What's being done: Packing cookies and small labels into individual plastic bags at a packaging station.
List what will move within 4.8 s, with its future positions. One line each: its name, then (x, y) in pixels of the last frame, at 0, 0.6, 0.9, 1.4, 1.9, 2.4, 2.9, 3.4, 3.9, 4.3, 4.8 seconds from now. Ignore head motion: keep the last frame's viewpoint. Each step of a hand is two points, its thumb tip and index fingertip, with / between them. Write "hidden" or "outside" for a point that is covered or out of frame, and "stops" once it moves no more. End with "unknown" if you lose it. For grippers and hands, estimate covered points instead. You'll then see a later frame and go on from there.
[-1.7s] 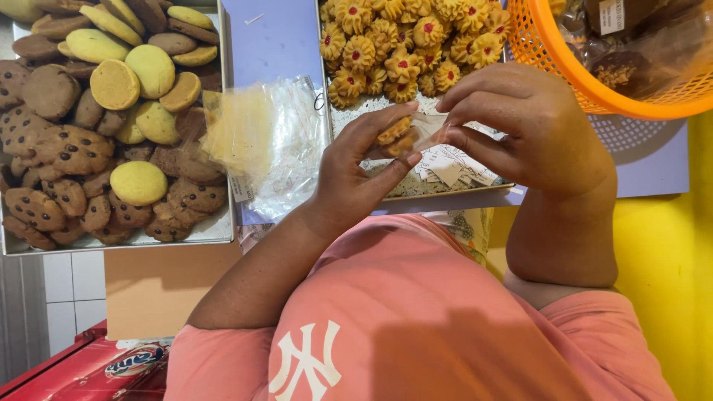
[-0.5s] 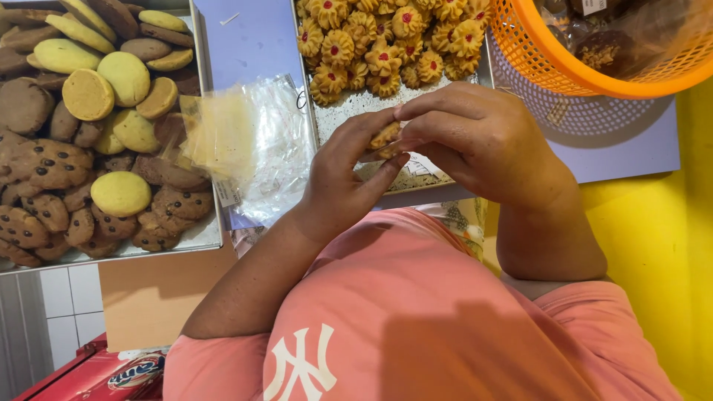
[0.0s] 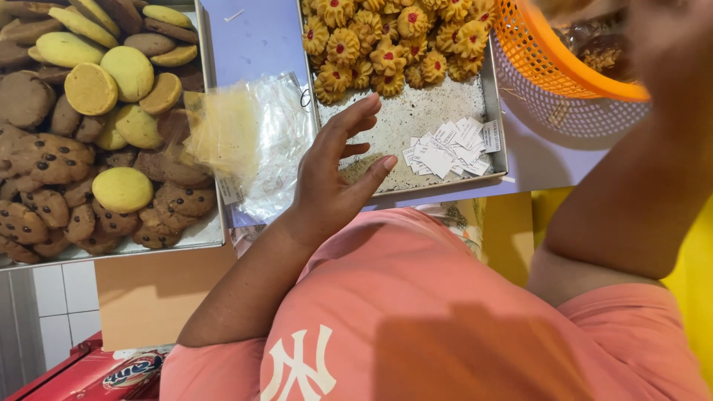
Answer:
clear bag of flower cookies: (566, 8) outside outside outside stops
small clear plastic bag: hidden hidden hidden hidden hidden hidden (251, 111) (369, 91) (383, 102) (388, 132) (381, 105)
left hand: (390, 161)/(372, 102) (383, 158)/(370, 107) (382, 158)/(371, 108) (351, 142)/(351, 129) (290, 140)/(278, 107) (264, 117)/(263, 112) (237, 115)/(233, 112) (296, 79)/(346, 59) (370, 107)/(368, 102) (399, 130)/(365, 140) (348, 112)/(375, 77)

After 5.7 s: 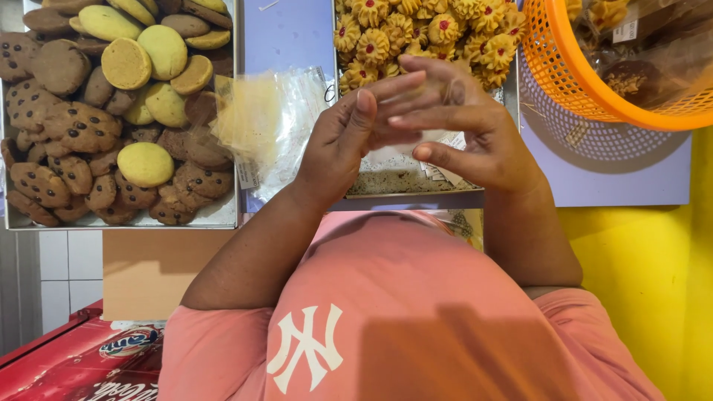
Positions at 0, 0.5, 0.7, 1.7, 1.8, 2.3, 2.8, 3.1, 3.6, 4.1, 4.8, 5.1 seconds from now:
small clear plastic bag: (414, 107) (416, 103) (414, 107) (388, 90) (387, 87) (381, 84) (380, 86) (383, 86) (388, 94) (396, 107) (410, 111) (398, 92)
golden flower-shaped jam cookie: hidden hidden hidden hidden hidden hidden (496, 46) (459, 99) (442, 97) (440, 111) (416, 111) (389, 100)
left hand: (370, 99)/(418, 76) (375, 92)/(422, 71) (371, 89)/(416, 64) (380, 96)/(383, 104) (374, 98)/(375, 105) (363, 95)/(360, 100) (364, 97)/(365, 97) (375, 101)/(375, 97) (383, 113)/(386, 107) (395, 129)/(395, 115) (408, 130)/(408, 105) (392, 112)/(401, 90)
right hand: (417, 149)/(401, 115) (404, 161)/(387, 126) (403, 157)/(389, 143) (420, 119)/(409, 113) (427, 115)/(418, 109) (489, 68)/(501, 27) (484, 67)/(506, 18) (471, 123)/(480, 59) (465, 99)/(460, 59) (462, 99)/(455, 89) (433, 100)/(437, 81) (436, 115)/(437, 69)

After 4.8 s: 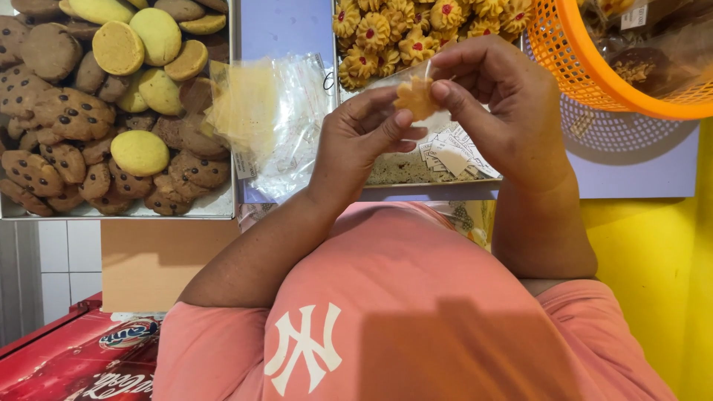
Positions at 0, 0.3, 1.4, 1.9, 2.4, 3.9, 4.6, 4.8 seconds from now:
small clear plastic bag: (410, 98) (398, 78) (367, 51) (374, 51) (380, 55) (377, 83) (383, 88) (386, 88)
golden flower-shaped jam cookie: (417, 98) (389, 87) (328, 76) (332, 77) (344, 82) (361, 99) (364, 109) (370, 118)
browned flower-shaped jam cookie: hidden hidden hidden hidden hidden (383, 101) (398, 100) (401, 81)
left hand: (408, 118)/(408, 93) (392, 99)/(402, 77) (349, 78)/(360, 55) (353, 77)/(364, 56) (367, 84)/(375, 61) (345, 69)/(385, 63) (346, 75)/(382, 54) (350, 78)/(377, 49)
right hand: (434, 86)/(439, 66) (438, 101)/(438, 53) (463, 34)/(461, 9) (463, 10)/(460, 4) unknown

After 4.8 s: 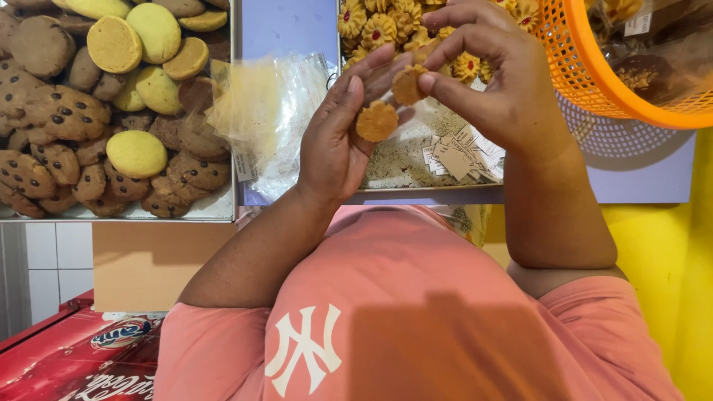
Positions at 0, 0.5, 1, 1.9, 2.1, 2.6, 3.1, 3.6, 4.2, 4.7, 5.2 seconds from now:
small clear plastic bag: (394, 91) (395, 95) (391, 101) (396, 89) (401, 86) (369, 66) (384, 67) (407, 85) (418, 102) (424, 104) (406, 96)
golden flower-shaped jam cookie: (377, 121) (385, 122) (380, 133) (392, 125) (396, 125) (358, 103) (368, 107) (389, 123) (392, 135) (398, 136) (389, 128)
browned flower-shaped jam cookie: (410, 85) (401, 82) (389, 94) (389, 83) (390, 83) (352, 58) (366, 63) (397, 82) (410, 95) (413, 94) (403, 81)
small white printed label: hidden hidden hidden hidden hidden hidden hidden (492, 100) (454, 104) (431, 107) (403, 99)
left hand: (357, 80)/(385, 51) (357, 85)/(379, 40) (364, 84)/(398, 56) (373, 93)/(391, 67) (380, 97)/(394, 66) (331, 67)/(351, 34) (327, 62)/(367, 39) (361, 79)/(396, 58) (374, 81)/(417, 74) (382, 79)/(425, 75) (363, 68)/(414, 60)
right hand: (421, 75)/(433, 69) (416, 72)/(424, 69) (423, 67)/(416, 73) (410, 95)/(428, 101) (412, 94)/(426, 97) (460, 168)/(450, 148) (464, 152)/(470, 151) (507, 101)/(527, 92) (479, 102)/(472, 114) (453, 108)/(449, 109) (461, 111)/(438, 96)

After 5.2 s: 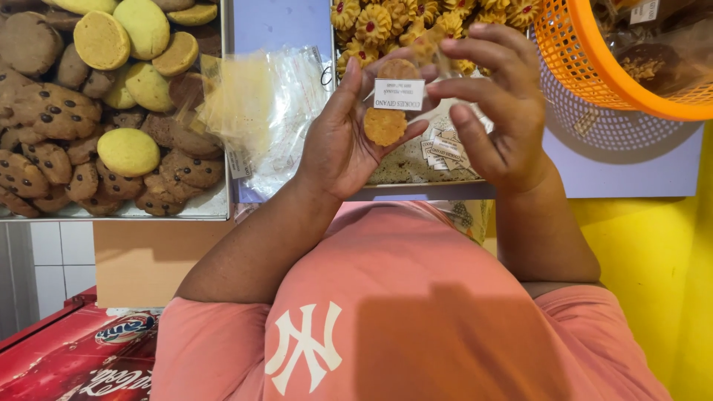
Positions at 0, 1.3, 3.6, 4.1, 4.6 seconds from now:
small clear plastic bag: (401, 91) (403, 111) (648, 14) stops
golden flower-shaped jam cookie: (384, 125) (382, 142) (623, 18) stops
browned flower-shaped jam cookie: (398, 76) (402, 97) (666, 10) stops
small white printed label: (398, 95) (380, 115) hidden hidden hidden
left hand: (356, 64)/(409, 55) (398, 98)/(415, 76) (335, 105)/(336, 74) (318, 130)/(305, 90) (302, 108)/(304, 97)
right hand: (455, 107)/(433, 92) (481, 101)/(455, 95) (619, 34)/(607, 33) (424, 126)/(420, 120) (421, 143)/(415, 138)

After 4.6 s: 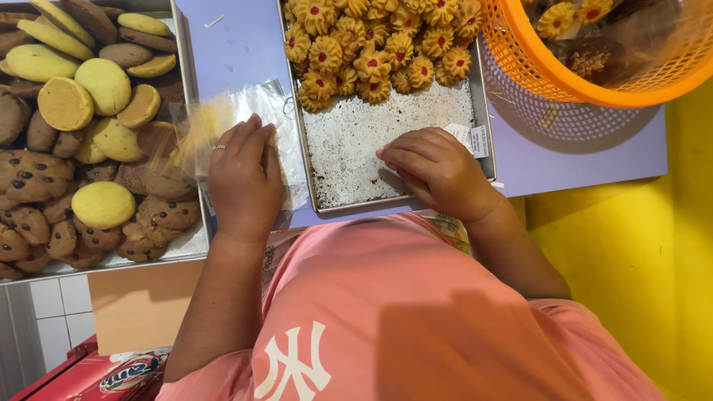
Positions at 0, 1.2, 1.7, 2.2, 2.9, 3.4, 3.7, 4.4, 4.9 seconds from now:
small clear plastic bag: hidden (229, 136) (279, 109) (385, 142) (380, 157) (380, 155) (388, 150) (364, 127) (381, 115)
left hand: (271, 140)/(272, 129) (214, 143)/(224, 118) (208, 143)/(232, 101) (358, 123)/(362, 93) (379, 137)/(386, 125) (367, 130)/(390, 102) (373, 134)/(397, 103) (349, 115)/(340, 62) (362, 116)/(380, 87)
right hand: (388, 160)/(382, 156) (394, 162)/(384, 160) (403, 154)/(393, 145) (411, 130)/(441, 78) (388, 149)/(382, 141) (377, 154)/(381, 140) (382, 147)/(388, 152) (398, 139)/(383, 118) (398, 153)/(374, 111)

